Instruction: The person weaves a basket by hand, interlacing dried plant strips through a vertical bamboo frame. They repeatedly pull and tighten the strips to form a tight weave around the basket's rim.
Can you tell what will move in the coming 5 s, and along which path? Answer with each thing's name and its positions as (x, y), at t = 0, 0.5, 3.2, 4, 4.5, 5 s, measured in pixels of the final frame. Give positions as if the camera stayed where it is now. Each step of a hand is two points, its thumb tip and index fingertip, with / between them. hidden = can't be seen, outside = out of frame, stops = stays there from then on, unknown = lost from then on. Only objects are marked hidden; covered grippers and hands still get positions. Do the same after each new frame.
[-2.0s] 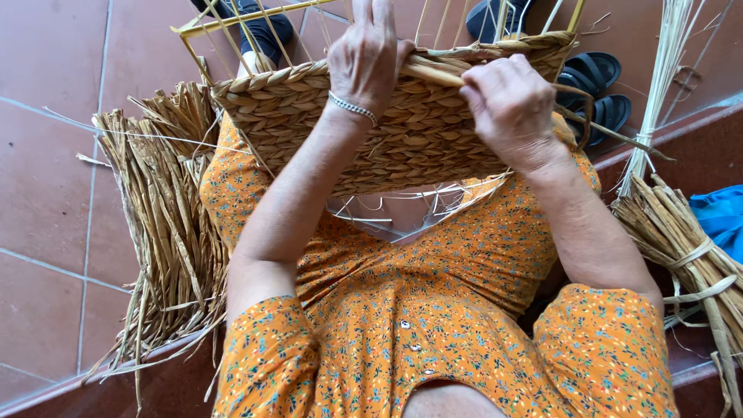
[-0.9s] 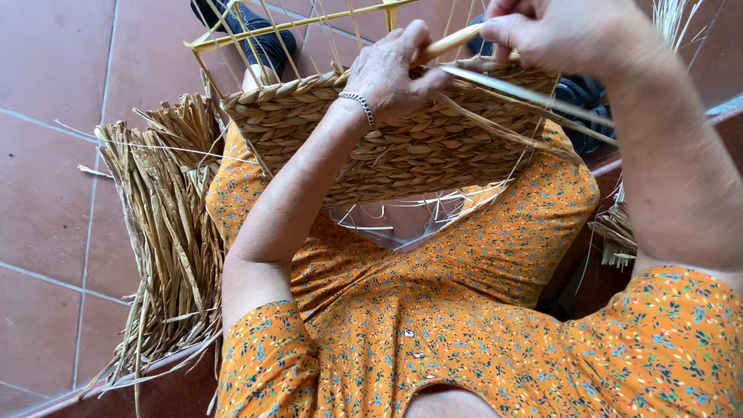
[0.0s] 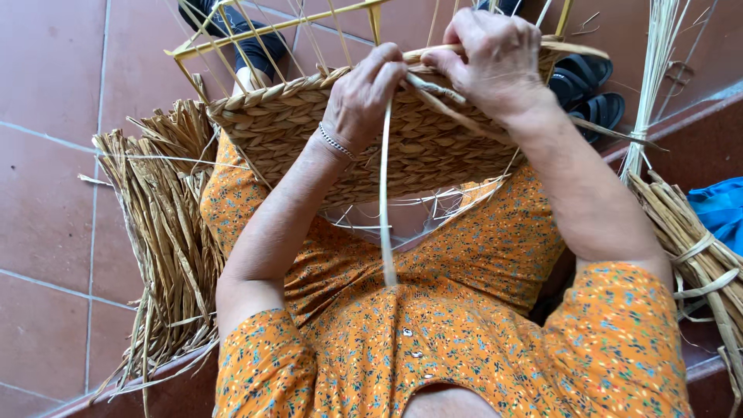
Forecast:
woven basket with yellow frame: (377, 114) (371, 114) (347, 108) (346, 90) (357, 90) (364, 105)
tied bundle of dried plant strips: (694, 250) (694, 250) (694, 250) (694, 250) (693, 271) (690, 245)
left hand: (397, 76)/(398, 69) (406, 38)/outside (390, 45)/(371, 42) (371, 24)/(364, 25) (380, 30)/(380, 20) (403, 52)/(402, 52)
right hand: (431, 57)/(460, 41) (484, 57)/(485, 44) (394, 7)/outside (384, 16)/(416, 17) (614, 191)/(618, 194) (583, 124)/(593, 127)

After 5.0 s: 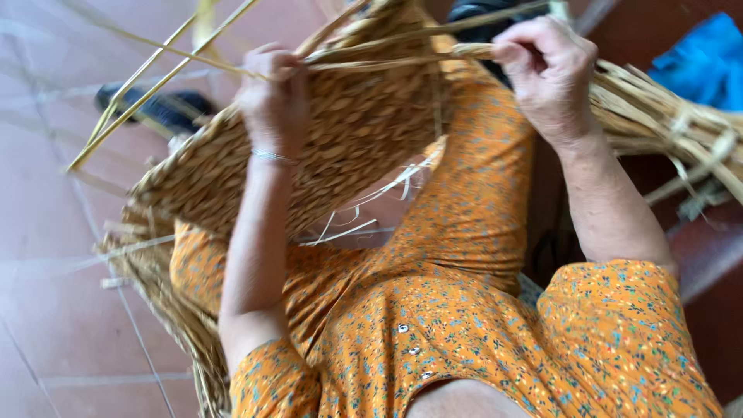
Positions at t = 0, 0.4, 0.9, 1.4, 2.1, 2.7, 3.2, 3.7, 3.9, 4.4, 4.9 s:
woven basket with yellow frame: (284, 128) (292, 132) (297, 133) (302, 125) (298, 129) (295, 130) (295, 127) (288, 130) (290, 126) (291, 122) (286, 130)
dried plant strip: (476, 51) outside outside (400, 7) hidden hidden hidden hidden hidden hidden hidden
left hand: (297, 62)/(293, 63) (325, 77)/(321, 80) (317, 36)/(293, 16) (332, 28)/(334, 15) (364, 32)/(356, 20) (333, 32)/(320, 39) (338, 12)/(332, 6) (363, 60)/(350, 30) (369, 38)/(351, 23) (341, 43)/(336, 31) (345, 13)/outside
right hand: (497, 49)/(509, 47) (332, 52)/(352, 38) (351, 29)/(359, 24) (403, 36)/(397, 30) outside (364, 20)/(382, 0) (387, 60)/(404, 40) outside outside (357, 18)/outside (392, 44)/(412, 5)

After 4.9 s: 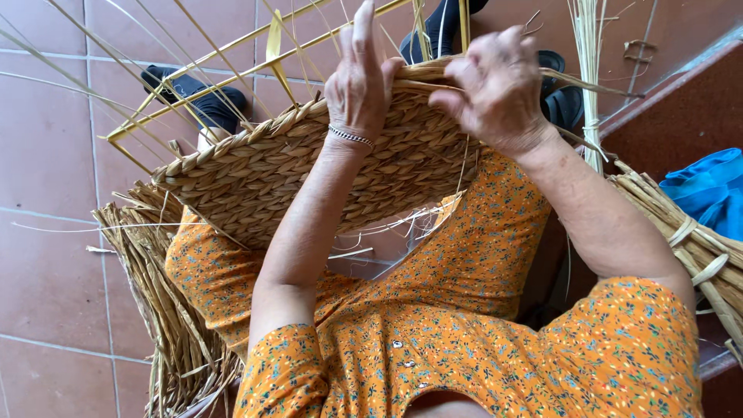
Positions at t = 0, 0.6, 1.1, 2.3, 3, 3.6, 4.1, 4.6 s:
woven basket with yellow frame: (316, 149) (318, 148) (316, 146) (317, 146) (316, 141) (320, 140) (326, 134) (329, 138)
tied bundle of dried plant strips: (687, 238) (687, 238) (687, 238) (687, 238) (687, 238) (687, 238) (700, 257) (688, 258)
left hand: (396, 59)/(365, 19) (416, 93)/(412, 63) (414, 68)/(407, 62) (424, 85)/(440, 37) (434, 55)/(424, 41) (425, 37)/(408, 27) (401, 36)/(398, 22) (412, 46)/(403, 35)
right hand: (434, 99)/(461, 71) (448, 41)/(454, 34) (450, 60)/(462, 47) (466, 74)/(468, 65) (454, 47)/(474, 29) (470, 51)/(473, 39) (630, 189)/(635, 187) (621, 170)/(619, 173)

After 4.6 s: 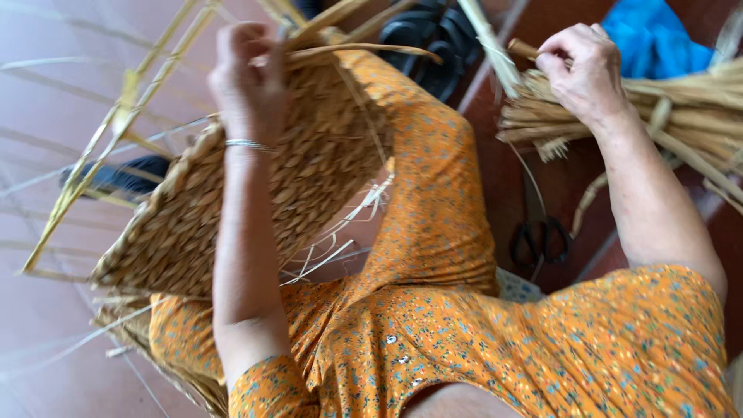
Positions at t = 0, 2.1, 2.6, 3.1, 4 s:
woven basket with yellow frame: (238, 168) (225, 156) (225, 156) (241, 177) (242, 171)
tied bundle of dried plant strips: (650, 114) hidden outside hidden hidden
long dried plant strip: (528, 51) (467, 101) (459, 86) outside outside
left hand: (276, 41)/(261, 35) (241, 156)/(240, 148) (310, 156)/(305, 144) (296, 79)/(270, 51) (289, 50)/(279, 50)

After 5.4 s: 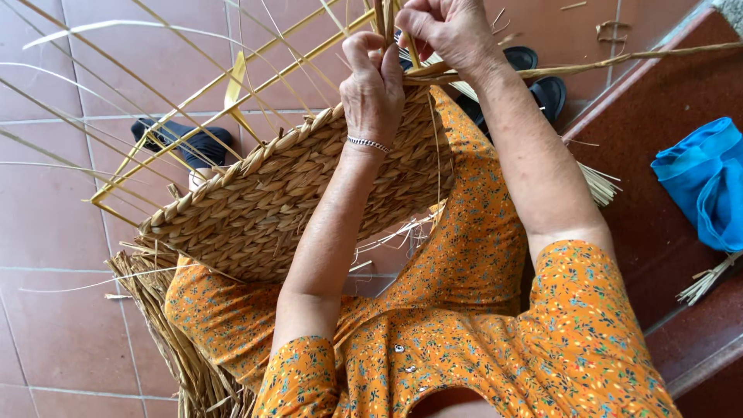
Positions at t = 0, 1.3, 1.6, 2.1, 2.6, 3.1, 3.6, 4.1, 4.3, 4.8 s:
long dried plant strip: (580, 67) (582, 109) (582, 109) (582, 109) (582, 109) (596, 107) (491, 26) (449, 16) (442, 21) (380, 18)
left hand: (393, 44)/(373, 35) (396, 78)/(397, 65) (379, 133)/(383, 125) (380, 143)/(383, 135) (385, 139)/(387, 126) (393, 72)/(402, 53) (390, 74)/(397, 54) (389, 81)/(395, 56) (395, 86)/(396, 61) (386, 65)/(384, 28)
right hand: (406, 14)/(405, 23) (445, 1)/(439, 6) (426, 7)/(429, 16) outside/(496, 16) outside (440, 80)/(437, 82) (442, 55)/(434, 44) (423, 33)/(426, 24) (423, 36)/(425, 43) (402, 16)/(393, 25)

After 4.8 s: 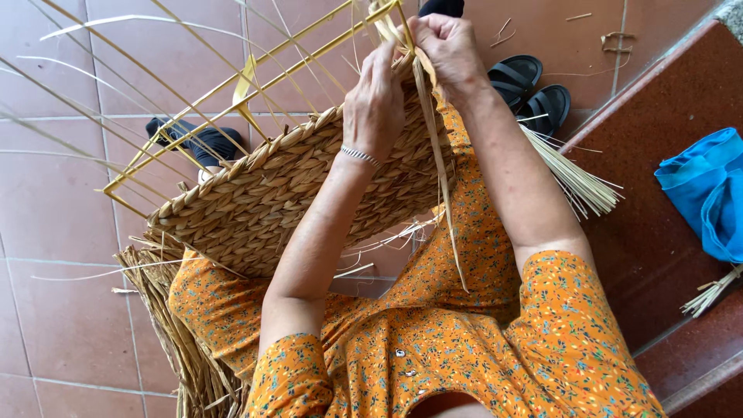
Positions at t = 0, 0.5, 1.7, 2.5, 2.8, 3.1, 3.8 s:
woven basket with yellow frame: (300, 165) (297, 165) (329, 171) (302, 173) (295, 176) stops
long dried plant strip: (385, 23) (377, 32) (251, 182) (237, 209) (237, 209) (237, 209) (228, 290)
left hand: (392, 70)/(390, 34) (401, 46)/(341, 12) (179, 210)/(145, 199) (239, 235)/(189, 230) (324, 183)/(320, 180) (399, 58)/(394, 54) (368, 119)/(356, 89)
right hand: (408, 24)/(400, 33) (410, 33)/(399, 47) (436, 24)/(448, 18) (463, 60)/(454, 46) (434, 85)/(427, 65) (432, 78)/(426, 63) (412, 87)/(412, 88)

